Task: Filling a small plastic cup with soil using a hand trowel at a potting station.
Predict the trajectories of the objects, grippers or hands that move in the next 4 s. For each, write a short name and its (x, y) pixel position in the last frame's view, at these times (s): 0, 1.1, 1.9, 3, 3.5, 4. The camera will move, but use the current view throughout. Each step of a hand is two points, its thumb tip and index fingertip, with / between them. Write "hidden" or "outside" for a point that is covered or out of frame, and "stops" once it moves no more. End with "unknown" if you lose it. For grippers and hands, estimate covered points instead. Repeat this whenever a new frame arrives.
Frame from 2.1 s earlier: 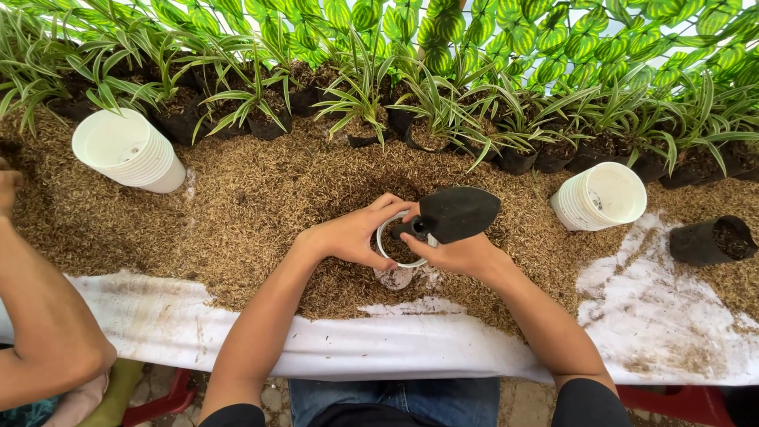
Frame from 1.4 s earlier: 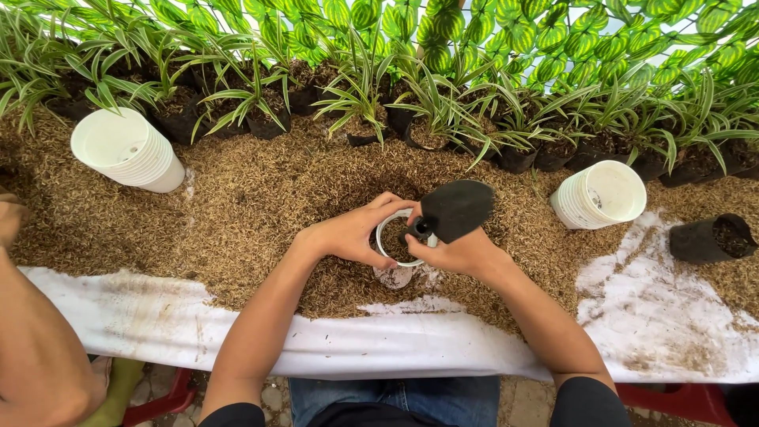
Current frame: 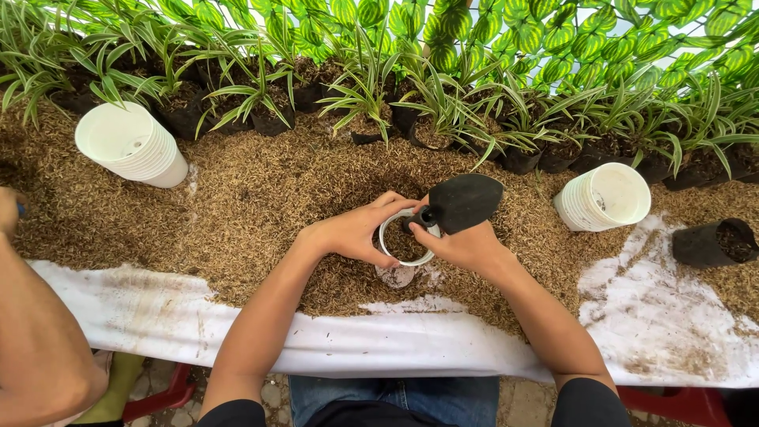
black hand trowel: (451, 208) (456, 207) (443, 220) (438, 230) stops
right hand: (417, 223)/(417, 212) (415, 216)/(419, 212) (402, 232)/(404, 219) (395, 242)/(400, 238) (402, 246)/(402, 241) (401, 247)/(399, 238)

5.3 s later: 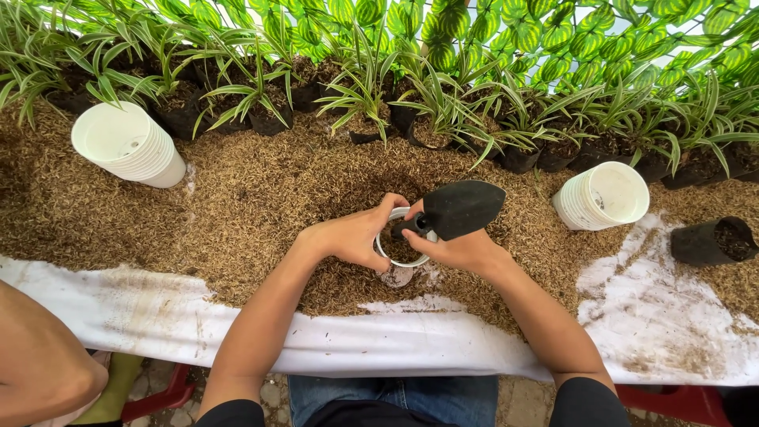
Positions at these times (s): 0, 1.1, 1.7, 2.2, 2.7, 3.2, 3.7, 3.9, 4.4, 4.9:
small white plastic cup with soil: (404, 238) (398, 257) (397, 255) (398, 257) (400, 258) (400, 235) stops
black hand trowel: (448, 213) (444, 222) (455, 198) (466, 222) (433, 209) (458, 198) (453, 217) (460, 206) (456, 204) (452, 207)
left hand: (384, 269)/(402, 214) (378, 290)/(412, 229) (379, 286)/(412, 226) (379, 285)/(407, 230) (379, 287)/(408, 232) (382, 259)/(404, 207) (404, 274)/(409, 207) (404, 271)/(410, 204) (404, 272)/(408, 207) (404, 273)/(402, 210)
right hand: (409, 229)/(406, 219) (453, 235)/(470, 233) (474, 213)/(483, 208) (490, 232)/(502, 232) (446, 221)/(454, 216) (489, 213)/(488, 187) (419, 242)/(416, 223) (426, 235)/(420, 219) (421, 219)/(416, 208) (415, 219)/(411, 209)

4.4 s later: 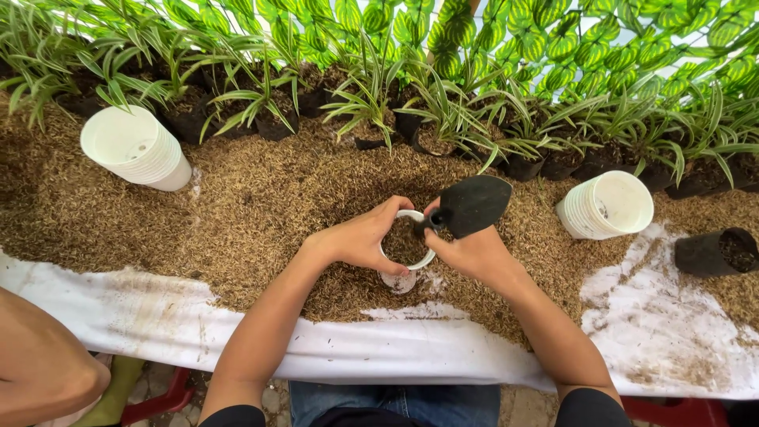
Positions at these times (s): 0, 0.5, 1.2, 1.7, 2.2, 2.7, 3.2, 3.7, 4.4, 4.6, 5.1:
black hand trowel: (461, 211) (457, 214) (454, 223) (446, 228) (469, 220) (460, 215) (459, 220) (456, 213) (454, 214) (446, 218) (447, 223)
right hand: (426, 225)/(421, 214) (420, 225)/(416, 215) (409, 236)/(408, 218) (410, 247)/(403, 230) (433, 242)/(421, 227) (426, 230)/(421, 221) (420, 233)/(416, 221) (421, 227)/(417, 218) (422, 231)/(422, 236) (416, 241)/(410, 233) (410, 236)/(408, 219)

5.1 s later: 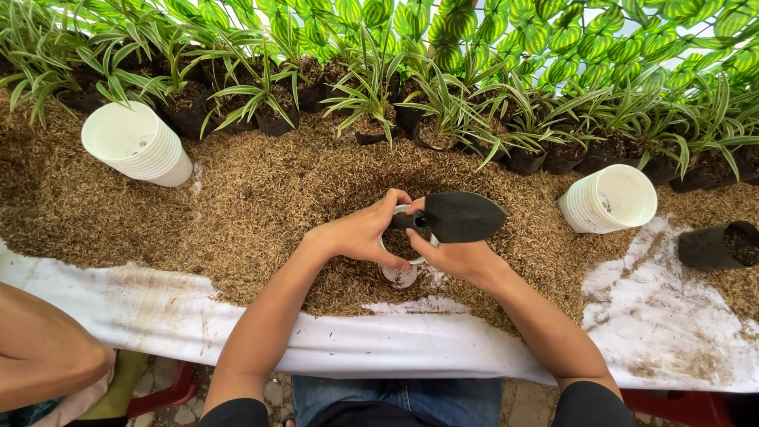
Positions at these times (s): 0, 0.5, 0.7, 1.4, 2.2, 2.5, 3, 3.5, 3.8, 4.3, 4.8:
black hand trowel: (448, 218) (466, 205) (469, 204) (451, 217) (463, 205) (454, 203) (459, 206) (448, 223) (447, 224) (459, 205) (455, 207)
right hand: (411, 232)/(409, 215) (432, 218)/(428, 214) (432, 225)/(431, 216) (416, 245)/(422, 243) (424, 221)/(423, 217) (421, 217)/(424, 220) (417, 225)/(416, 209) (402, 234)/(400, 217) (409, 247)/(407, 238) (425, 223)/(421, 218) (420, 223)/(422, 222)

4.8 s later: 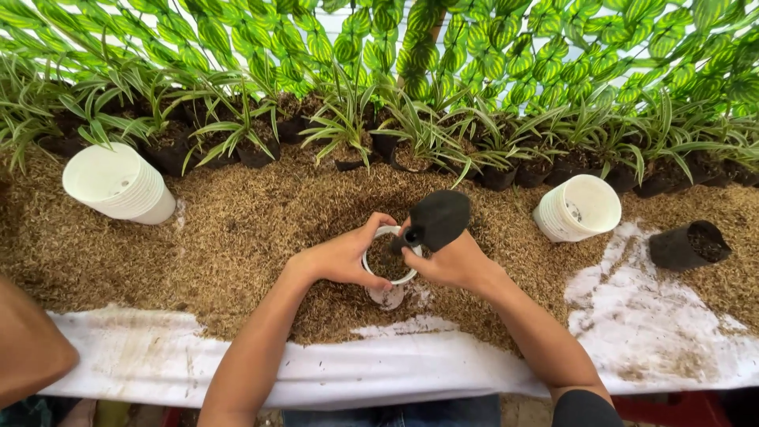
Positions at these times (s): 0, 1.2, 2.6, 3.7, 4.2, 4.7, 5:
black hand trowel: (432, 225) (424, 242) (437, 225) (418, 254) (431, 240) stops
right hand: (399, 243)/(401, 242) (391, 264)/(409, 267) (405, 235)/(412, 241) (384, 268)/(377, 252) (397, 259)/(395, 253) (399, 248)/(394, 243) (400, 254)/(392, 237)

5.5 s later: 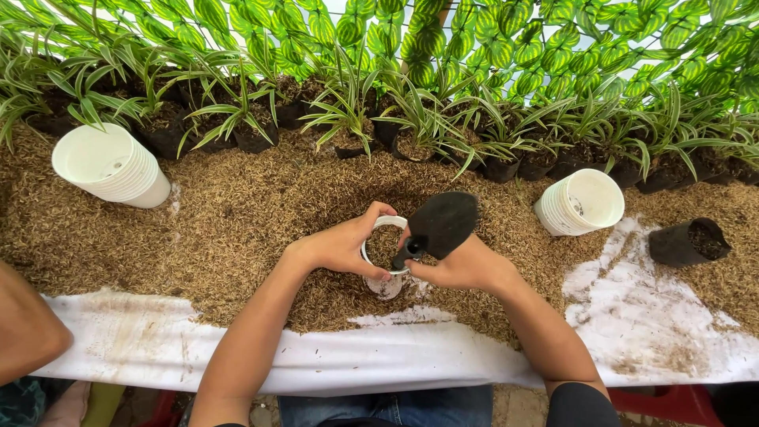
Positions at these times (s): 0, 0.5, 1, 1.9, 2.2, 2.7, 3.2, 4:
black hand trowel: (434, 230) (436, 219) (437, 220) (440, 223) (438, 213) (441, 216) (435, 213) (432, 217)
right hand: (401, 255)/(406, 253) (402, 231)/(404, 233) (402, 232)/(396, 221) (396, 233)/(393, 219) (403, 231)/(401, 221) (403, 230)/(403, 223) (403, 241)/(404, 237) (399, 238)/(396, 237)

